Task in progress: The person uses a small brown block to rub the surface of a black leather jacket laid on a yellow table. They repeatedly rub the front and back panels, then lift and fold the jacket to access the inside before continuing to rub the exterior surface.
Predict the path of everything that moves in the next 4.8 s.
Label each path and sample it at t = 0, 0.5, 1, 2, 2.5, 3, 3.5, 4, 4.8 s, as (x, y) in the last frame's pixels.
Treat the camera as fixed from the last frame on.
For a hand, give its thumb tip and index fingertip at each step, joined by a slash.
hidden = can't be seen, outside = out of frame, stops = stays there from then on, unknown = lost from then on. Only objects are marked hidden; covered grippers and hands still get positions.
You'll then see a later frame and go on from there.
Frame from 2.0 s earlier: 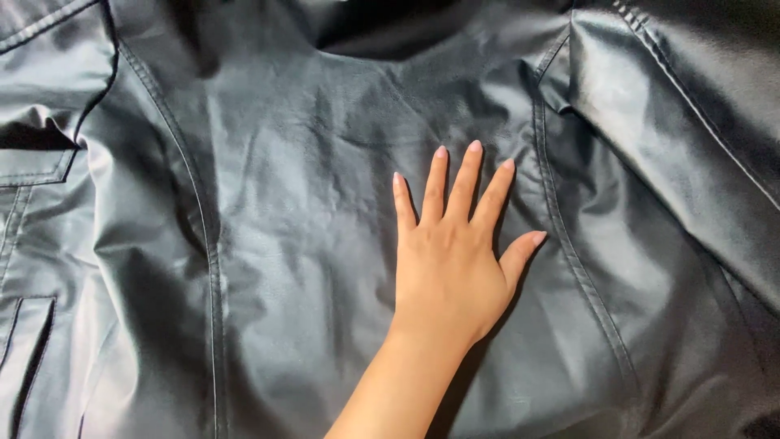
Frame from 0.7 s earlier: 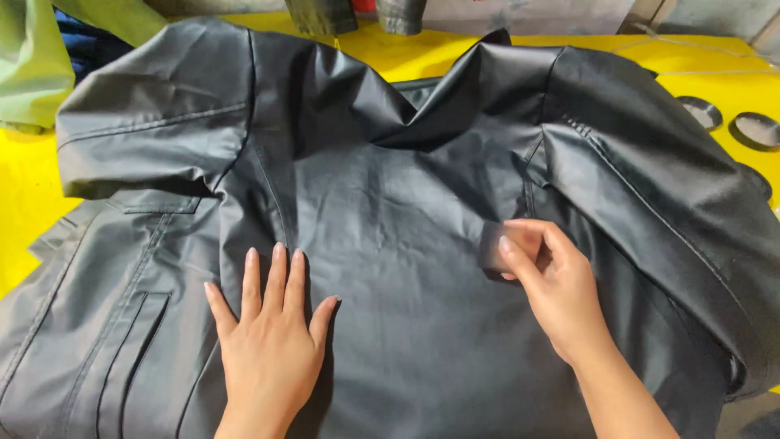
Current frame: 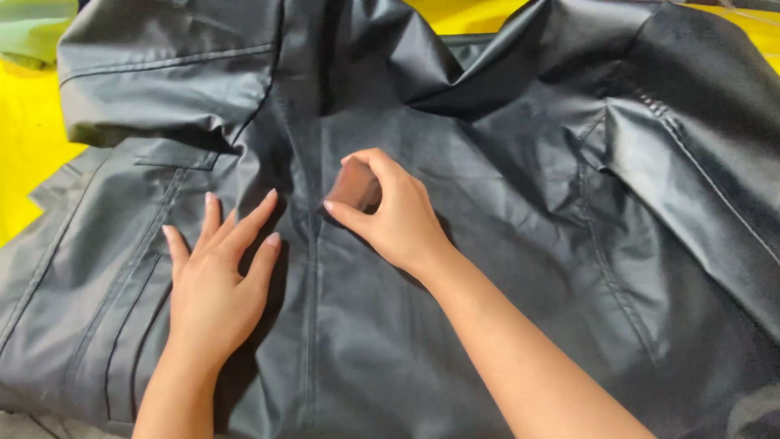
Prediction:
small brown block: (353, 187) (349, 245) (374, 197) (339, 336) (358, 170) (323, 320) (382, 178) (350, 364) (488, 200)
left hand: (273, 241)/(276, 196) (265, 240)/(277, 196) (278, 245)/(275, 195) (282, 187)/(300, 156) (294, 190)/(298, 157) (288, 188)/(297, 155) (289, 189)/(294, 157) (289, 186)/(296, 155) (290, 175)/(291, 142)
right hand: (330, 207)/(343, 172) (345, 270)/(330, 240) (380, 217)/(355, 179) (380, 358)/(324, 322) (361, 186)/(351, 150) (336, 329)/(317, 327) (382, 194)/(372, 159) (389, 387)/(354, 374) (491, 210)/(496, 193)

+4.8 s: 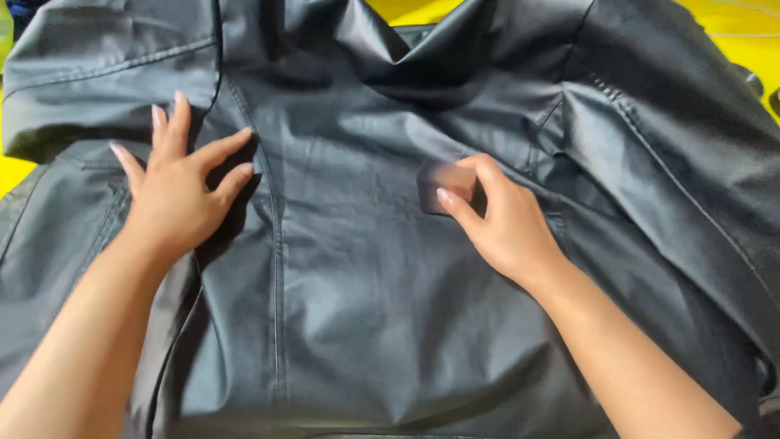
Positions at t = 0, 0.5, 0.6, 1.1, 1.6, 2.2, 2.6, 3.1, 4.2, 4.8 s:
small brown block: (445, 188) (279, 260) (292, 350) (387, 208) (519, 205) (498, 192) (507, 191) (506, 197) stops
left hand: (249, 170)/(250, 137) (253, 182)/(275, 159) (256, 182)/(276, 160) (257, 181)/(275, 158) (303, 186)/(298, 151) (348, 200)/(333, 160) (347, 205)/(329, 163) (347, 230)/(319, 185) stops
right hand: (447, 197)/(453, 181) (310, 284)/(282, 281) (307, 361)/(296, 366) (412, 230)/(383, 226) (517, 225)/(526, 197) (492, 195)/(513, 179) (506, 193)/(522, 172) (502, 201)/(524, 174) stops

